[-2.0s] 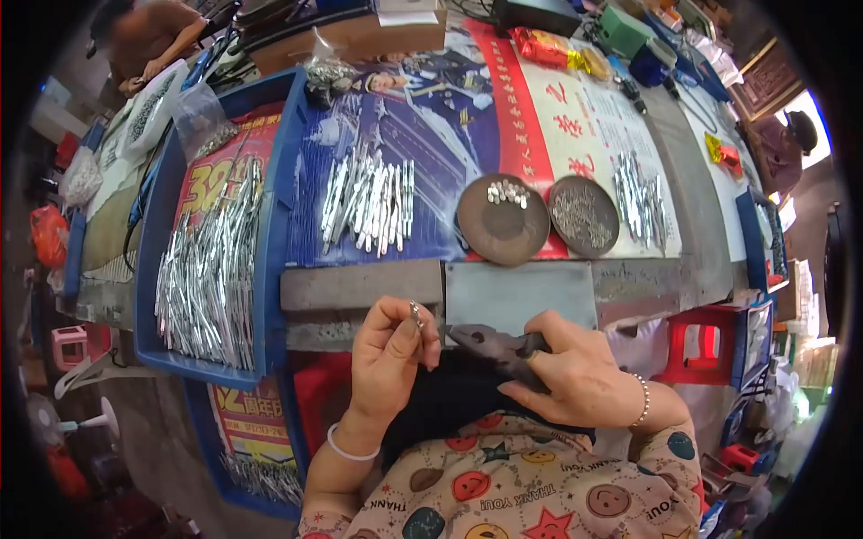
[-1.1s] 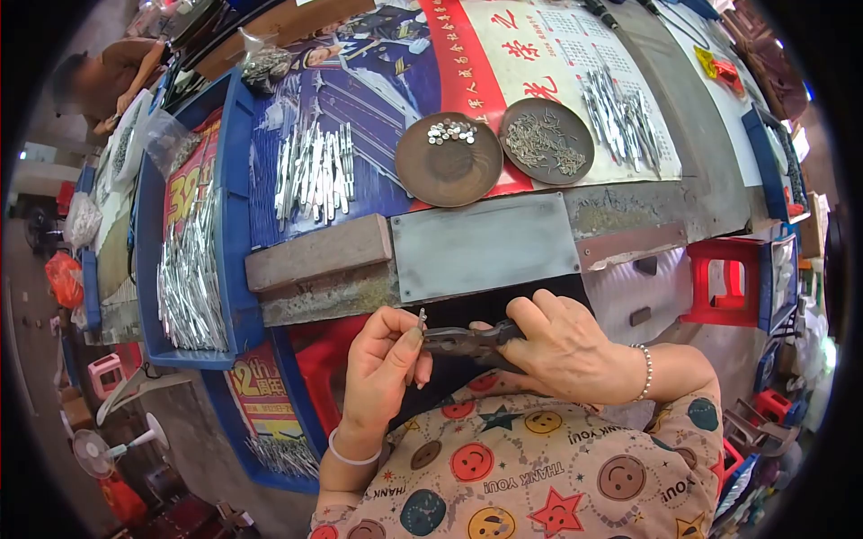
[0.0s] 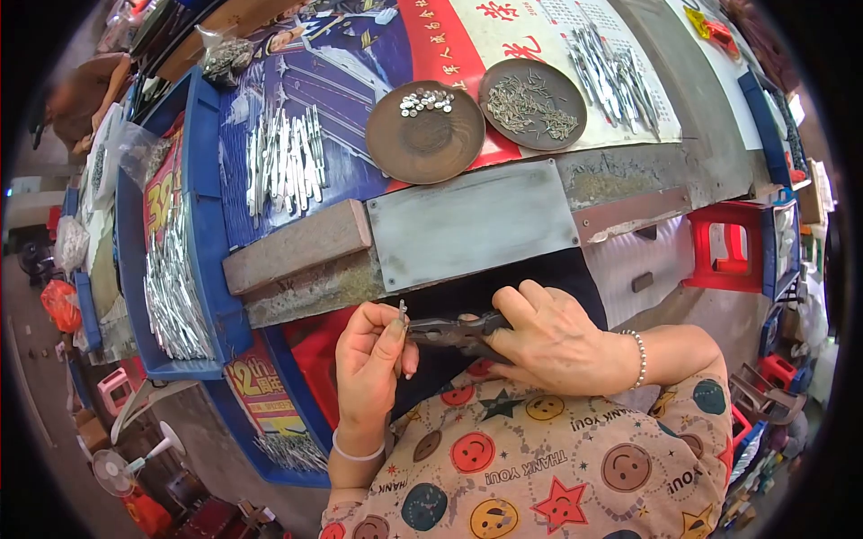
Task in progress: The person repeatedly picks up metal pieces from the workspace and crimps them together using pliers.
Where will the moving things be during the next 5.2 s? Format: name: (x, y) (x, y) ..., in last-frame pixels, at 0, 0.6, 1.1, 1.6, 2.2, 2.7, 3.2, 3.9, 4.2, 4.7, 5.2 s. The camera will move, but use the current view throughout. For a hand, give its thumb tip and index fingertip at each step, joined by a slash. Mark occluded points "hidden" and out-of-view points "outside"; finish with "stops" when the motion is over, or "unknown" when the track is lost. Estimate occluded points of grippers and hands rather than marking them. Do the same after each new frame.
dark pliers: (462, 333) (463, 354) (460, 340) (456, 357) (451, 371) (435, 385) (490, 351) (480, 343) (475, 344) (457, 319) (381, 262)
slim silver metal piece: (402, 318) (402, 317) (402, 320) (396, 325) (278, 438) hidden hidden hidden hidden hidden hidden
slim silver metal piece: hidden hidden hidden hidden hidden hidden hidden (253, 148) (210, 144) (313, 216) (303, 253)
left hand: (395, 321)/(399, 323) (395, 319)/(400, 323) (394, 323)/(399, 327) (389, 329)/(392, 332) (279, 442)/(281, 440) (280, 439)/(278, 433) (232, 158)/(236, 151) (252, 146)/(246, 161) (201, 138)/(201, 145) (306, 232)/(308, 217) (301, 257)/(301, 244)
right hand: (503, 369)/(503, 343) (495, 411)/(492, 382) (493, 378)/(499, 350) (487, 405)/(478, 388) (476, 401)/(467, 387) (455, 425)/(453, 402) (500, 387)/(498, 366) (499, 373)/(506, 354) (488, 378)/(495, 353) (450, 374)/(435, 345) (368, 314)/(388, 283)

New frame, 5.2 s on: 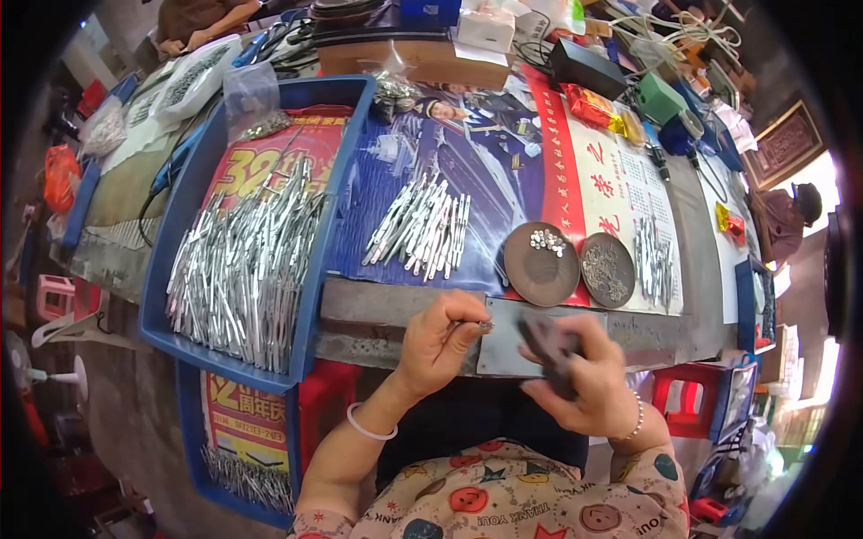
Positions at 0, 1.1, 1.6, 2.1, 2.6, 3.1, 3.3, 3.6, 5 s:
dark pliers: (550, 353) (528, 418) (537, 418) (548, 428) (525, 424) (533, 432) (527, 425) (523, 426) (481, 448)
slim silver metal piece: (481, 325) (495, 393) (519, 397) (520, 390) (510, 396) (506, 394) (500, 392) (506, 400) (234, 483)
left hand: (482, 327)/(479, 317) (488, 392)/(492, 395) (517, 397)/(515, 400) (518, 392)/(514, 397) (506, 397)/(505, 402) (504, 396)/(501, 401) (498, 393)/(497, 400) (503, 400)/(501, 404) (237, 485)/(237, 485)
right hand: (524, 384)/(549, 367) (541, 453)/(549, 425) (557, 452)/(564, 428) (570, 471)/(549, 455) (543, 461)/(548, 433) (554, 475)/(542, 461) (540, 464)/(546, 439) (542, 456)/(549, 436) (495, 479)/(484, 463)

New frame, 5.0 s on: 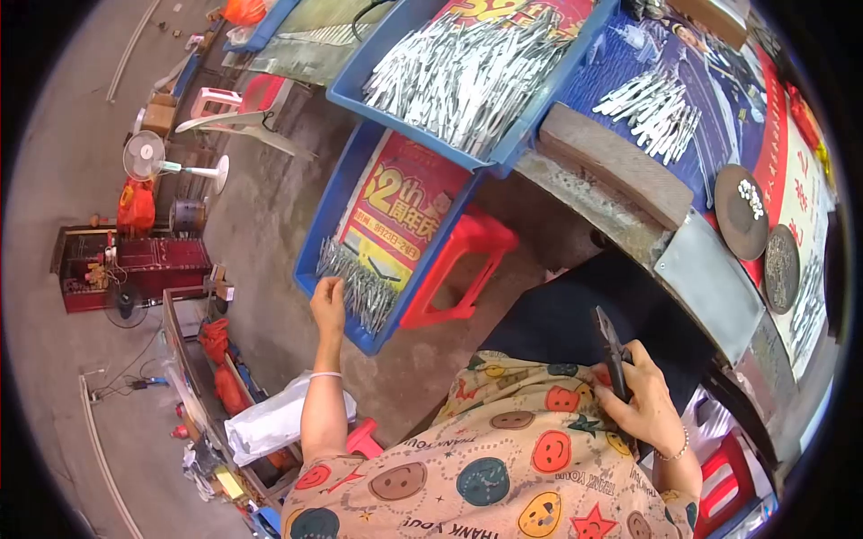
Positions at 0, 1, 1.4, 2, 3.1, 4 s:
dark pliers: (612, 353) (608, 363) (625, 363) (671, 355) (726, 242) (667, 356)
slim silver metal piece: hidden hidden (630, 78) (706, 144) (693, 191) (663, 295)
left hand: (340, 282)/(340, 283) (651, 79)/(655, 69) (623, 73)/(624, 65) (711, 159)/(711, 137) (702, 205)/(705, 196) (661, 284)/(659, 296)
right hand: (603, 394)/(603, 372) (611, 398)/(610, 387) (624, 399)/(617, 382) (651, 387)/(658, 371) (717, 295)/(734, 262) (653, 401)/(675, 379)

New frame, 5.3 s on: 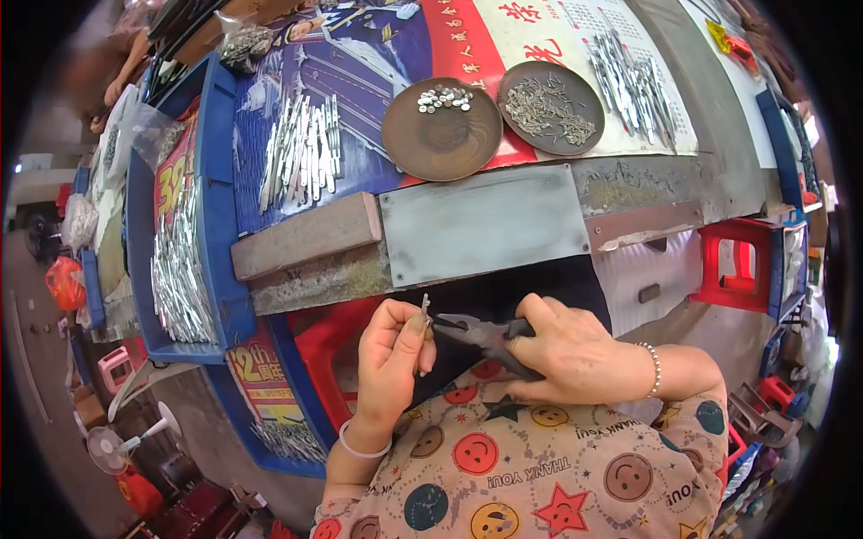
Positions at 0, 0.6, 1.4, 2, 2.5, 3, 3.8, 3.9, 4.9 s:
dark pliers: (487, 338) (481, 342) (475, 372) (435, 366) (467, 361) (485, 342) (453, 260) (462, 258) (454, 332)
slim silver metal piece: (425, 314) (429, 323) (296, 383) (260, 447) hidden hidden hidden hidden hidden
slim silver metal piece: hidden hidden hidden hidden hidden (260, 154) (333, 224) (329, 224) (358, 325)
left hand: (417, 318)/(422, 324) (423, 326)/(424, 333) (295, 388)/(298, 388) (263, 451)/(260, 448) (255, 235)/(254, 216) (254, 164)/(254, 151) (330, 230)/(333, 220) (327, 231)/(329, 219) (343, 320)/(360, 321)
right hand: (518, 393)/(516, 356) (523, 376)/(522, 354) (499, 417)/(480, 390) (459, 403)/(451, 387) (482, 398)/(477, 376) (501, 378)/(502, 358) (448, 318)/(476, 290) (422, 298)/(426, 268) (491, 382)/(486, 345)

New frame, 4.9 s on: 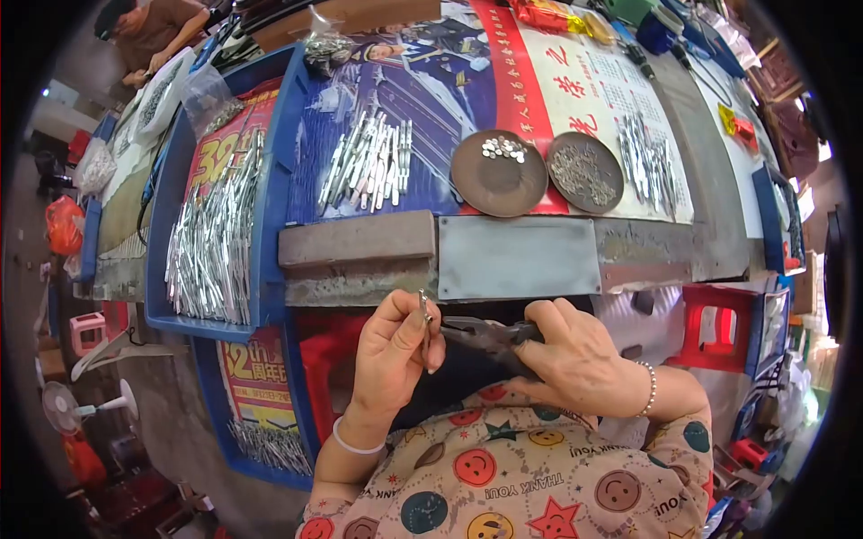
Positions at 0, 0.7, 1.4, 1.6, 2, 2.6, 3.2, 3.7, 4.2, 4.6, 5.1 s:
dark pliers: (494, 341) (495, 346) (495, 351) (495, 350) (493, 349) (488, 357) (484, 357) (502, 375) (443, 398) (441, 395) (493, 370)
slim silver metal piece: (425, 318) (461, 315) (451, 328) (451, 325) (453, 323) (445, 328) (442, 327) (321, 368) (245, 448) hidden hidden
left hand: (413, 311)/(425, 316) (451, 316)/(453, 322) (444, 328)/(447, 335) (444, 325)/(447, 332) (445, 324)/(448, 331) (440, 328)/(442, 335) (436, 329)/(436, 335) (319, 375)/(325, 377) (246, 450)/(246, 449) (249, 435)/(248, 430) (372, 371)/(374, 364)
right hand: (519, 387)/(521, 353) (532, 396)/(521, 360) (522, 393)/(523, 361) (522, 390)/(526, 363) (526, 385)/(528, 362) (517, 399)/(514, 366) (516, 399)/(513, 375) (516, 414)/(495, 400) (461, 436)/(451, 418) (459, 433)/(452, 414) (501, 411)/(492, 395)

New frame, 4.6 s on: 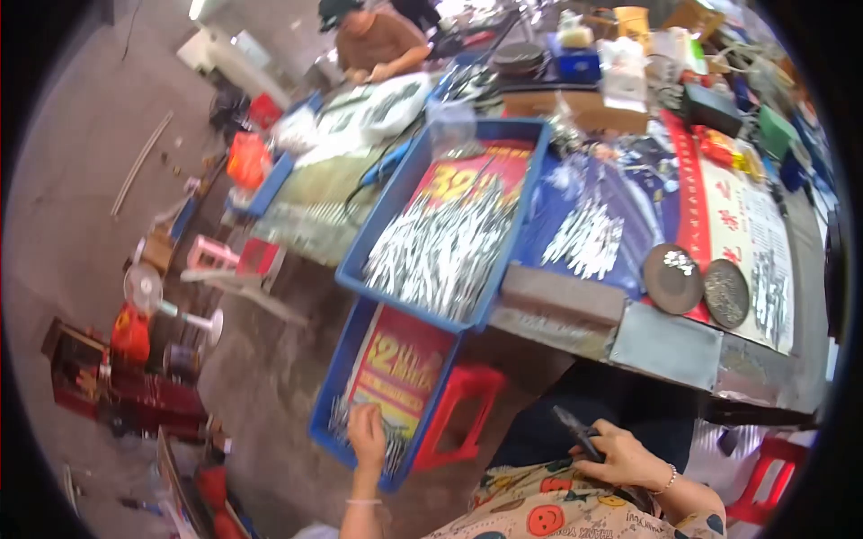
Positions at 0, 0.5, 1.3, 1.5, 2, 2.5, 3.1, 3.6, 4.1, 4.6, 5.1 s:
dark pliers: (580, 434) (621, 429) (622, 417) (619, 417) (617, 418) (613, 421) (602, 422) (650, 382) (648, 311) (671, 308) (631, 376)
slim silver metal piece: hidden hidden hidden hidden hidden (562, 225) (572, 223) (605, 273) (613, 282) (611, 292) (603, 328)
left hand: (375, 412)/(377, 408) (561, 386)/(572, 377) (553, 230)/(553, 220) (556, 224)/(553, 213) (556, 231)/(555, 224) (560, 232)/(550, 227) (568, 222)/(562, 216) (603, 280)/(604, 268) (613, 288)/(613, 278) (612, 294)/(611, 285) (595, 325)/(603, 327)
right hand: (579, 468)/(578, 454) (615, 463)/(610, 451) (622, 447)/(614, 436) (621, 447)/(613, 437) (619, 448)/(611, 439) (614, 448)/(609, 438) (600, 449)/(596, 436) (631, 415)/(631, 393) (630, 346)/(635, 323) (650, 328)/(666, 320) (634, 409)/(649, 395)

